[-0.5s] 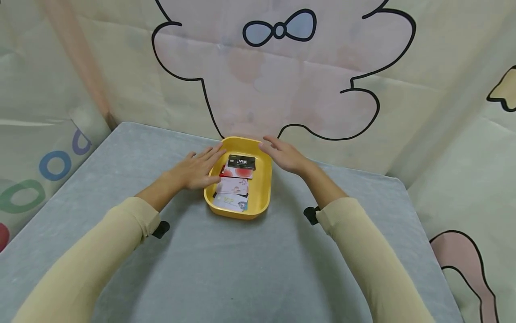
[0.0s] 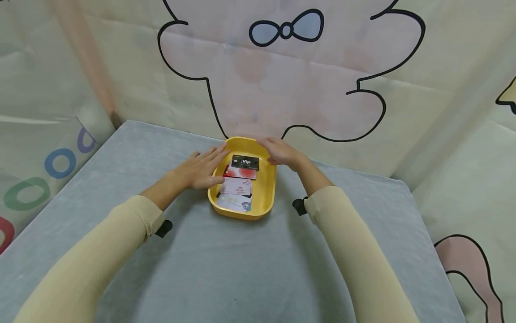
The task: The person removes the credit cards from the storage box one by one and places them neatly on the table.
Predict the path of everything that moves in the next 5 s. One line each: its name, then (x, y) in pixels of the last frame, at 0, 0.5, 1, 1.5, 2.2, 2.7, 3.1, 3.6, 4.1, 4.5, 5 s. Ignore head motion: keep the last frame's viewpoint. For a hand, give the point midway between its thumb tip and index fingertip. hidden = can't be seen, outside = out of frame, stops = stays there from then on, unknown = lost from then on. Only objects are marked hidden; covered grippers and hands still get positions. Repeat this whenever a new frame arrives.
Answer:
right hand: (262, 141) (257, 142) (256, 142) (251, 147) (251, 147) (249, 147) (248, 147) (248, 145) (250, 153) stops

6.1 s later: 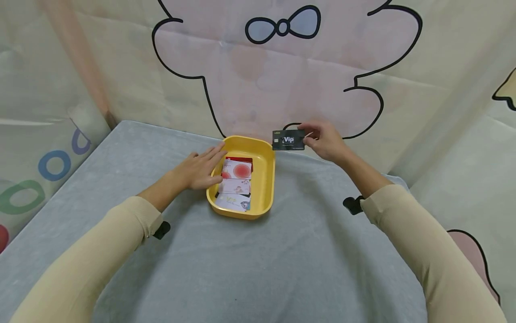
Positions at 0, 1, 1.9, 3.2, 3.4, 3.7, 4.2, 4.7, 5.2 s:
black VIP card: (289, 140) (294, 169) (296, 174) stops
right hand: (305, 134) (310, 167) (310, 173) (300, 151) (292, 143) (276, 141) (253, 156) (246, 164) (242, 163)

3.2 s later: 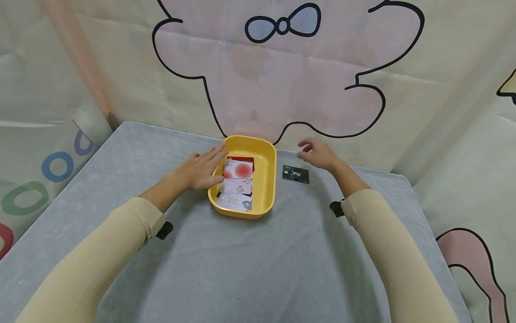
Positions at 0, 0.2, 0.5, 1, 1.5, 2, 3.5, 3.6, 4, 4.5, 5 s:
pink card with red circles: (238, 170) (238, 170) (238, 170) (238, 170) (238, 170) (237, 170) (235, 167) (236, 166) (235, 165) (250, 151) (283, 144)
right hand: (302, 150) (293, 143) (277, 140) (254, 156) (247, 164) (243, 163) (246, 160) (246, 161) (244, 160) (258, 145) (294, 139)

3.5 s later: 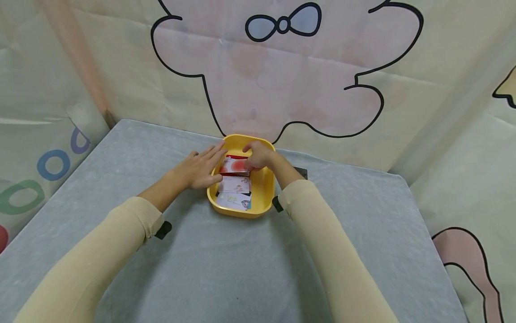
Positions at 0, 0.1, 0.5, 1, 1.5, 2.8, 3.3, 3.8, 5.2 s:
pink card with red circles: (235, 166) (235, 165) (235, 164) (249, 151) (283, 143) (328, 170) (329, 178) (326, 178) (324, 180)
right hand: (246, 159) (245, 160) (243, 159) (257, 145) (294, 138) (340, 165) (339, 174) (337, 178) (325, 159)

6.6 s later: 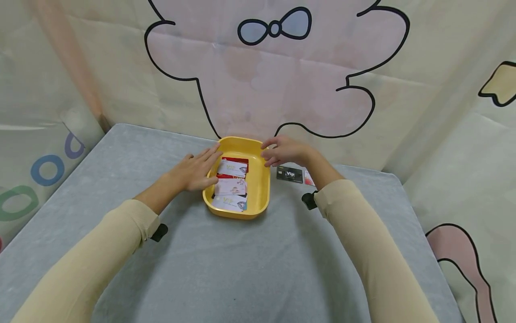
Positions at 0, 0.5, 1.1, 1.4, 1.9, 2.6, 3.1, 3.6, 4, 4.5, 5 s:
pale pink illustrated card: (231, 187) (231, 187) (231, 187) (231, 187) (231, 187) (231, 187) (228, 186) (228, 186) (228, 183) (226, 180) (243, 172)
right hand: (264, 153) (251, 160) (242, 169) (239, 172) (238, 174) (236, 172) (237, 170) (236, 168) (237, 170) (236, 173) (254, 163)

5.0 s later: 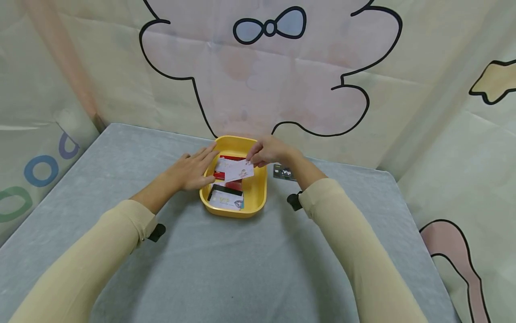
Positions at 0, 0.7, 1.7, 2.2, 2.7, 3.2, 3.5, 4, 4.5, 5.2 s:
pale pink illustrated card: (239, 170) (276, 159) (290, 184) (286, 188) stops
right hand: (251, 161) (291, 154) (304, 178) (301, 183) (299, 183) (299, 179) (300, 178) (300, 161) (276, 146) (251, 151)

